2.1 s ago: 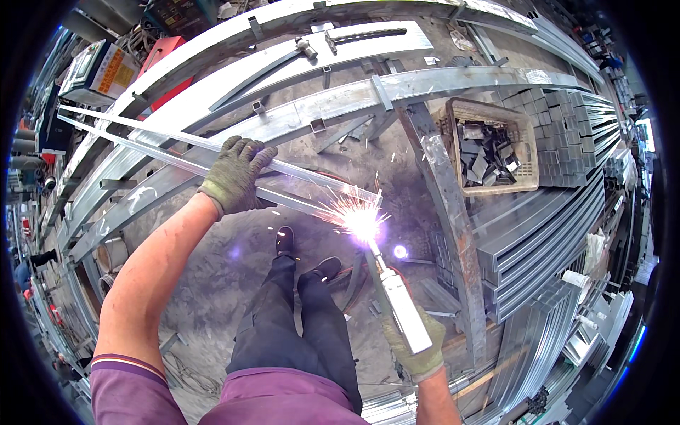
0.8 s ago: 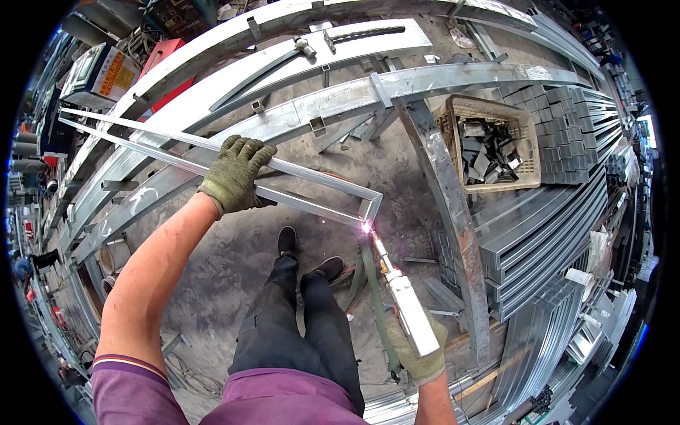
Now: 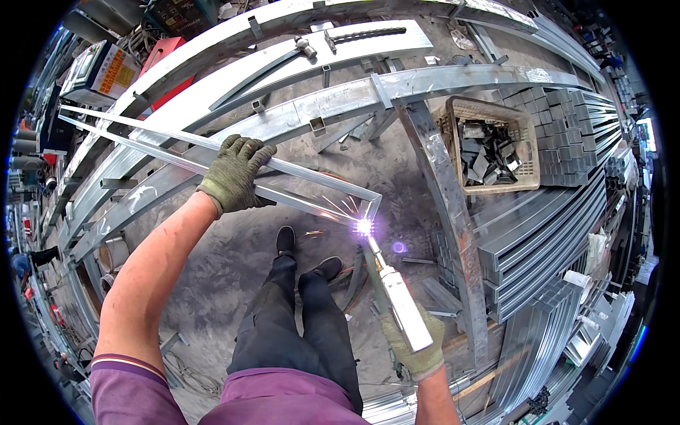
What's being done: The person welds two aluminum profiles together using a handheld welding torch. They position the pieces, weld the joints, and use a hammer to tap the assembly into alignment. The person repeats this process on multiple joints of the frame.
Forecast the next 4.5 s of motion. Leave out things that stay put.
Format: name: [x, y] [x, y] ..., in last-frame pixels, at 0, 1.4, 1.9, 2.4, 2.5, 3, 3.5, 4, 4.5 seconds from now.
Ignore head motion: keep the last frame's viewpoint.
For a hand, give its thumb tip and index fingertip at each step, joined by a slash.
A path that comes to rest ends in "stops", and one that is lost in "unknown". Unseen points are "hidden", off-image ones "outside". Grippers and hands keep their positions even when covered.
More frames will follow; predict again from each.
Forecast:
long silver aluminum frame: [210, 157] [207, 156] [207, 157] [206, 157] [206, 157] [206, 156] [206, 157] [198, 149] [281, 172]
white handheld welding torch: [399, 299] [391, 312] [388, 306] [388, 303] [387, 302] [387, 301] [388, 302] [380, 304] [371, 309]
left hand: [266, 201]/[272, 148] [260, 198]/[270, 147] [259, 198]/[270, 147] [265, 200]/[270, 148] [264, 200]/[269, 148] [264, 201]/[269, 148] [267, 201]/[271, 151] [259, 195]/[268, 144] [259, 187]/[264, 147]
right hand: [383, 321]/[394, 314] [373, 332]/[385, 322] [367, 327]/[380, 315] [368, 324]/[378, 316] [368, 323]/[379, 317] [367, 323]/[379, 320] [368, 324]/[380, 321] [361, 328]/[372, 321] [356, 322]/[375, 304]

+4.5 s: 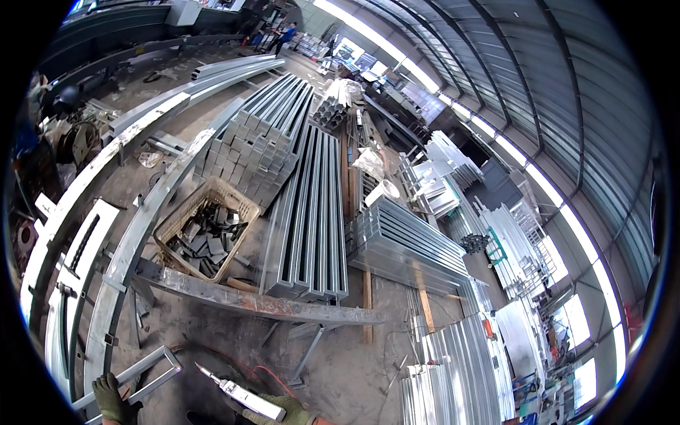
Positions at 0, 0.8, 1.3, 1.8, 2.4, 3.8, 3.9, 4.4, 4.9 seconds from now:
long silver aluminum frame: [133, 382] [87, 404] [88, 404] [88, 404] [91, 405] stops
white handheld welding torch: [244, 396] [253, 388] [251, 389] [250, 390] [241, 379] [233, 381] stops
left hand: [136, 403]/[110, 376] [140, 401]/[115, 368] [140, 407]/[112, 370] [143, 411]/[111, 378] [147, 412]/[116, 381] stops
right hand: [250, 410]/[243, 392] [255, 412]/[254, 400] [254, 411]/[249, 399] [251, 411]/[248, 400] [242, 400]/[235, 387] [231, 403]/[228, 389] stops

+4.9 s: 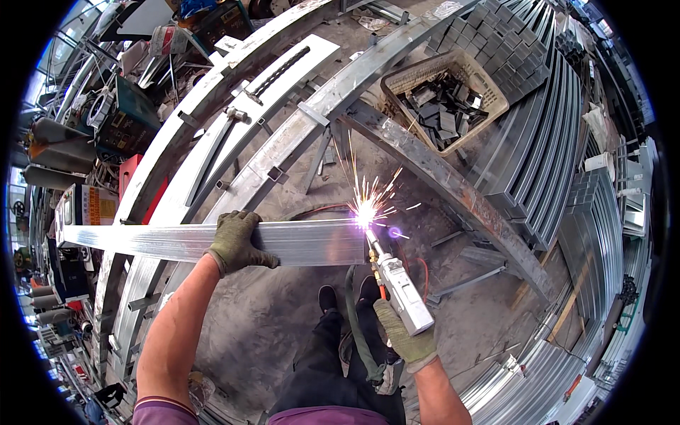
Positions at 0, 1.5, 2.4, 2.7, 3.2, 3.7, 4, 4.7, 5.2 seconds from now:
white handheld welding torch: [399, 285] [401, 291] [400, 295] [401, 295] [401, 296] [409, 304] [406, 301] stops
right hand: [378, 309]/[388, 293] [379, 315]/[387, 302] [377, 319]/[384, 308] [377, 319]/[384, 310] [379, 319]/[385, 309] [387, 326]/[393, 313] [383, 324]/[390, 315] stops

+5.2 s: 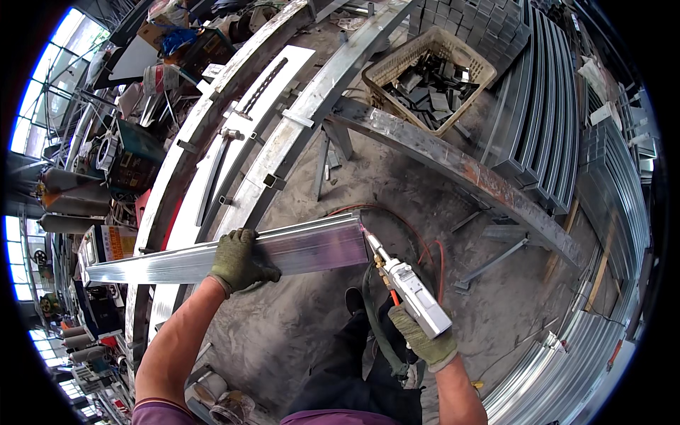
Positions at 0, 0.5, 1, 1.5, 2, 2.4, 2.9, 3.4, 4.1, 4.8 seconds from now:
right hand: [392, 316]/[398, 300] [389, 317]/[396, 303] [390, 314]/[396, 299] [389, 318]/[396, 306] [389, 315]/[395, 311] [389, 319]/[395, 306] [389, 317]/[395, 315] stops

